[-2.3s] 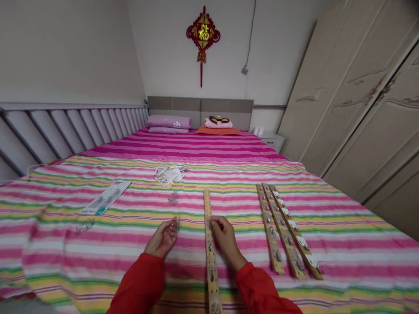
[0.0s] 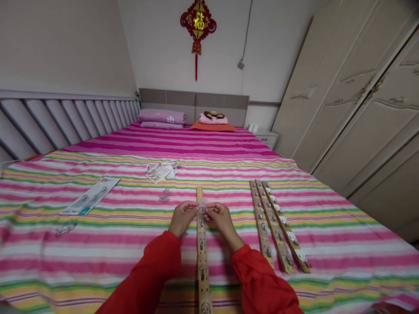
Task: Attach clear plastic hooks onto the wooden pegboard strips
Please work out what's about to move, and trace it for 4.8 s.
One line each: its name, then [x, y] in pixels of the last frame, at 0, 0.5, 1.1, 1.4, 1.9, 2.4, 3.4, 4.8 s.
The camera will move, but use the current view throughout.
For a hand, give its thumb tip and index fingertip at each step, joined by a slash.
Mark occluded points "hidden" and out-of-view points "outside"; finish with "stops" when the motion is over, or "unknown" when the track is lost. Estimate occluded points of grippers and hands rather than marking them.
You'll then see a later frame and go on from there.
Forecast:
clear plastic hook: hidden hidden hidden hidden hidden [184, 232] [181, 225] [198, 224]
left hand: [202, 207]/[198, 205] [200, 204]/[198, 205] [199, 205]/[198, 206] [200, 207]/[197, 205] [201, 209]/[204, 205] [200, 209]/[201, 202] [180, 223]/[178, 221] [197, 225]/[202, 212]
right hand: [204, 208]/[206, 208] [204, 205]/[205, 205] [202, 206]/[205, 207] [202, 207]/[204, 207] [201, 208]/[197, 203] [202, 207]/[199, 199] [214, 222]/[213, 220] [199, 228]/[197, 222]

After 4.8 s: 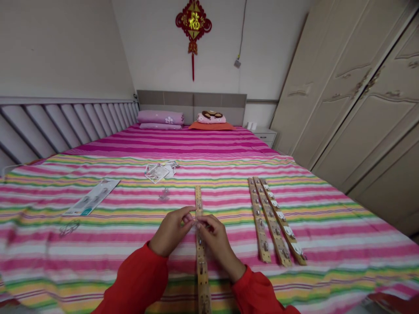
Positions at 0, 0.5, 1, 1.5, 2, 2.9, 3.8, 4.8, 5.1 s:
clear plastic hook: [196, 221] [197, 214] [198, 194] stops
clear plastic hook: [164, 196] [164, 196] [164, 196] [164, 196] [164, 196] [164, 196] [164, 196] [163, 199] [177, 202]
left hand: [194, 221]/[199, 210] [199, 217]/[196, 216] [199, 193]/[197, 192] [197, 194]/[196, 194] [197, 196]/[196, 196] [198, 197]/[199, 192] [187, 202]/[186, 199] [160, 197]/[159, 196] [174, 198]/[173, 197]
right hand: [197, 224]/[195, 219] [201, 215]/[201, 217] [201, 192]/[202, 195] [201, 194]/[202, 196] [201, 195]/[202, 197] [199, 196]/[196, 193] [204, 195]/[204, 190] [206, 196]/[206, 195] [206, 198]/[206, 202]

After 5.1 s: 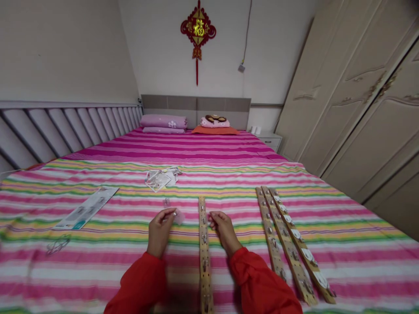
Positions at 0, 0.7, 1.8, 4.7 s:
clear plastic hook: [179, 217] [199, 220] [202, 194] [202, 197]
left hand: [175, 213]/[174, 210] [196, 216]/[194, 211] [200, 195]/[199, 195] [192, 232]/[193, 229]
right hand: [211, 212]/[211, 216] [202, 220]/[204, 222] [205, 196]/[205, 196] [220, 269]/[219, 265]

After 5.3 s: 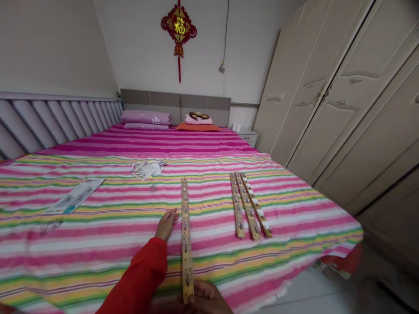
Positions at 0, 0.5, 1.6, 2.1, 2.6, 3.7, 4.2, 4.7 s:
wooden pegboard strip: [186, 232] hidden [229, 208] [230, 207] [231, 207] [234, 204] stops
left hand: [175, 209]/[177, 209] [176, 211]/[175, 210] [176, 211]/[176, 210] [174, 212]/[176, 210] [175, 211]/[176, 210] [176, 215]/[176, 213] [181, 254]/[184, 250] unknown

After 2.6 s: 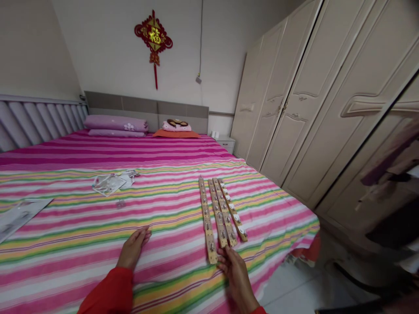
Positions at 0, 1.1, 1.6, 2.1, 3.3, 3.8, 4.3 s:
left hand: [147, 229]/[148, 227] [147, 233]/[147, 231] [150, 281]/[155, 275] unknown
right hand: [225, 245]/[223, 249] [225, 256]/[225, 268] outside [206, 301]/[204, 234] [195, 244]/[194, 214] [226, 258]/[223, 261] [211, 255]/[208, 253]

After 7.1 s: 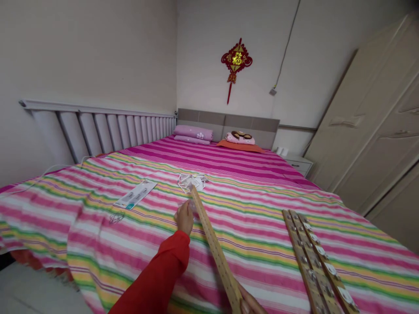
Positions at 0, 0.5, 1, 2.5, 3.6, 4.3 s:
wooden pegboard strip: hidden [209, 247] [224, 243] [217, 227] [220, 234] [220, 234]
wooden pegboard strip: [301, 257] [301, 257] [301, 257] [298, 258] [216, 216] [213, 215]
left hand: [189, 205]/[191, 200] [186, 192]/[189, 195] [206, 220]/[205, 215] [217, 251]/[213, 234] [223, 233]/[218, 224] [206, 205]/[206, 203]

